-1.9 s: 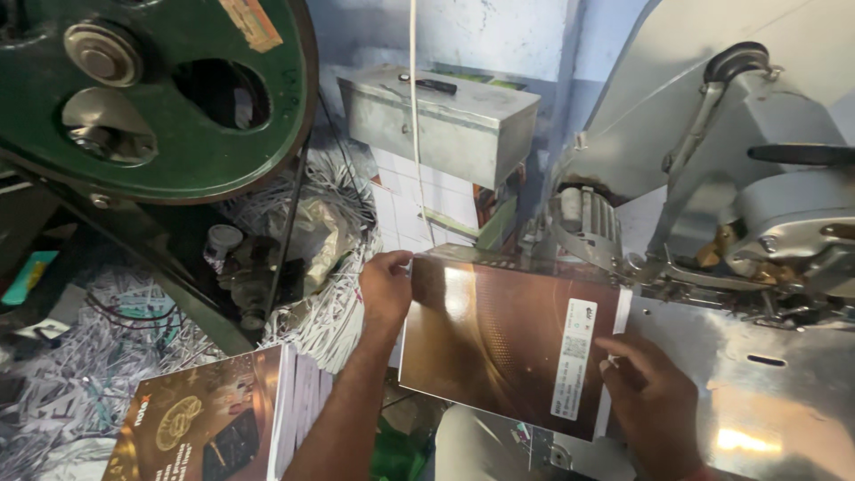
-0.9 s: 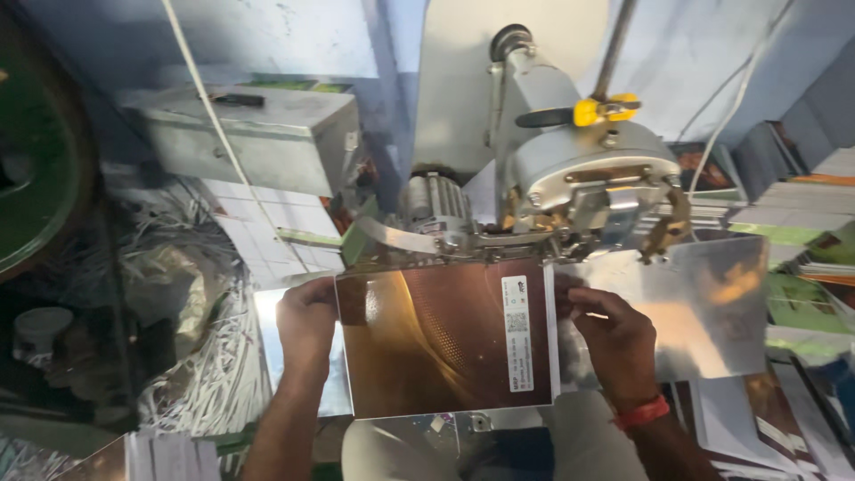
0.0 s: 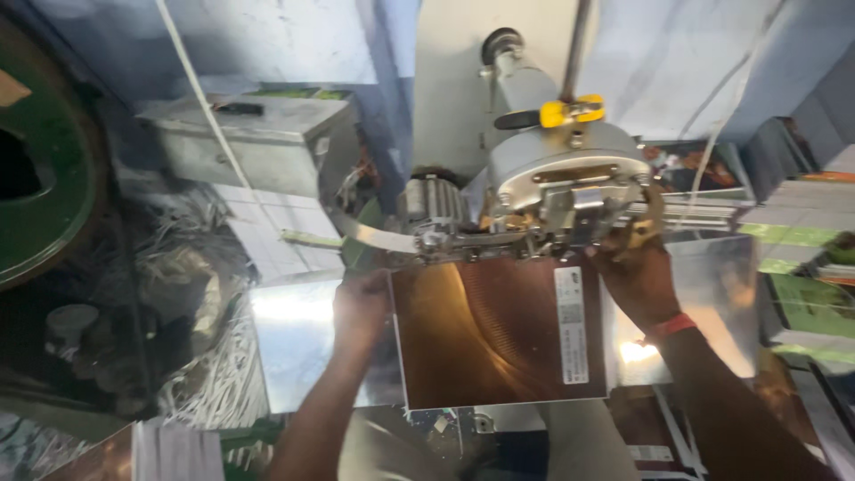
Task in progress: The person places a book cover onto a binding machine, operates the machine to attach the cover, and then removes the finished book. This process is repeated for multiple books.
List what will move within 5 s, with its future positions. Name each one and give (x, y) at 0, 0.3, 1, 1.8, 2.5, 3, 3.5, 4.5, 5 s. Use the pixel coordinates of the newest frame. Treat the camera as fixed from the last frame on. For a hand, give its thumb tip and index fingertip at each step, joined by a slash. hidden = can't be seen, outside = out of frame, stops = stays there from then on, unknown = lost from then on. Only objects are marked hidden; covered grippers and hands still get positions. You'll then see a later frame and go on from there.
brown glossy notebook: (498, 331) (504, 339) (493, 338) (549, 339) (557, 331) (575, 329) (612, 330) outside outside
left hand: (382, 289)/(387, 272) (386, 272)/(389, 264) (384, 277)/(380, 266) (437, 281)/(429, 272) (445, 276)/(450, 264) (461, 279)/(463, 263) (505, 276)/(498, 263) (501, 304)/(491, 264) (503, 307)/(492, 264)
right hand: (588, 250)/(595, 241) (587, 257)/(591, 249) (581, 255)/(581, 249) (643, 252)/(637, 245) (596, 263)/(593, 251) (616, 252)/(614, 248) (648, 252)/(641, 241) outside outside

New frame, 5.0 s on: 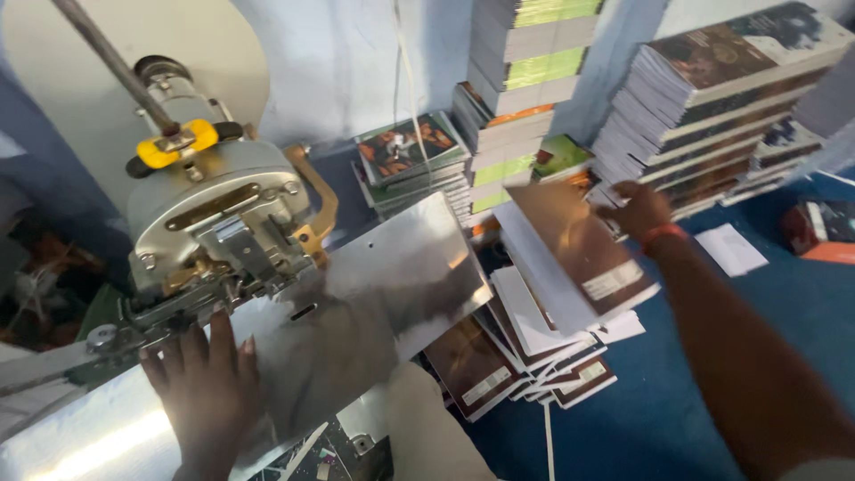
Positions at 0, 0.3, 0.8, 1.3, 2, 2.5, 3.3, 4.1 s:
brown glossy notebook: (577, 251) (530, 289) stops
left hand: (250, 346)/(215, 310) (245, 385)/(209, 345) outside/(75, 464) outside outside outside outside outside
right hand: (589, 204)/(605, 187) (407, 245)/(404, 244) (227, 372)/(225, 363) (151, 444)/(152, 428) outside outside outside (117, 465)/(103, 442)

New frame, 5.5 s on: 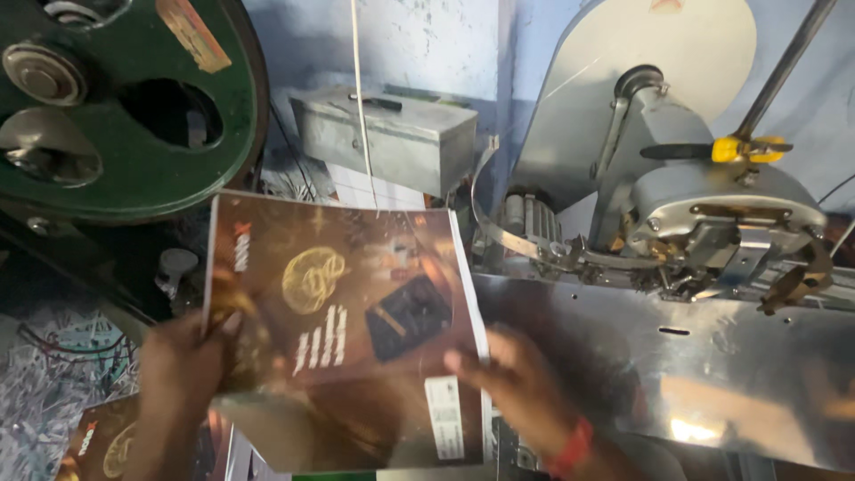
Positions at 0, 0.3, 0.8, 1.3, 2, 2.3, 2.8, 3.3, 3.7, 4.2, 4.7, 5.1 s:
brown glossy notebook: (345, 314) (419, 334) (481, 332) (553, 343) (592, 352) (595, 358) (597, 357) (596, 353) (596, 355) (588, 360) (588, 359) (639, 363)
left hand: (238, 320)/(237, 328) (317, 267)/(321, 270) (388, 260)/(384, 258) (440, 279)/(448, 258) (500, 265)/(501, 258) (493, 270)/(503, 261) (484, 281)/(490, 266) (489, 280)/(487, 270) (486, 284)/(490, 263) (487, 279)/(493, 264) (483, 275)/(491, 263) (533, 279)/(545, 275)
right hand: (454, 357)/(446, 354) (499, 287)/(494, 290) (573, 286)/(580, 286) (660, 302)/(667, 296) (725, 302)/(733, 292) (706, 299)/(706, 293) (707, 290)/(710, 287) (701, 294)/(703, 280) (702, 294)/(704, 283) (701, 300)/(706, 293) (703, 297)/(708, 291) (759, 302)/(759, 294)

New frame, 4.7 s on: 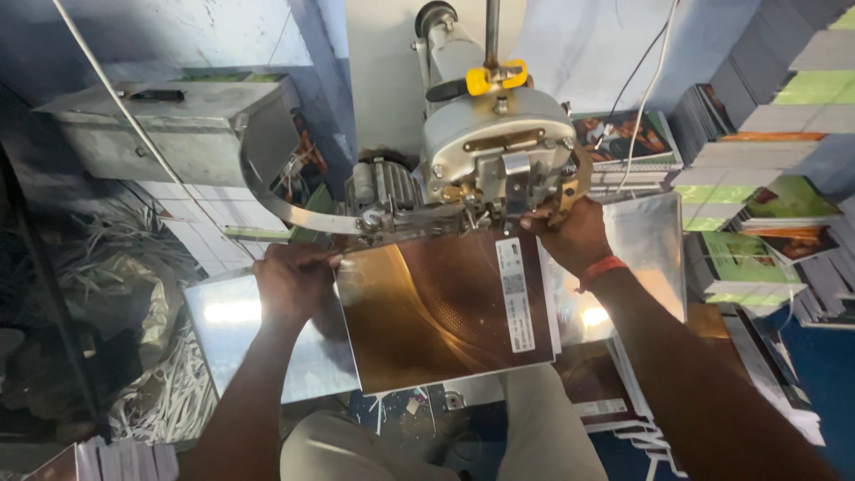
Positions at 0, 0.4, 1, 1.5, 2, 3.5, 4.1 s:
brown glossy notebook: (444, 310) (487, 297) (508, 297) (547, 291) (554, 288) hidden hidden
left hand: (322, 262)/(325, 248) (368, 252)/(377, 244) (399, 252)/(395, 240) (447, 247)/(445, 236) (451, 251)/(452, 233) (360, 387)/(344, 346) outside
right hand: (525, 218)/(528, 211) (571, 207)/(570, 199) (591, 204)/(589, 194) (547, 228)/(547, 216) (555, 230)/(550, 216) (578, 305)/(575, 295) (395, 355)/(391, 342)

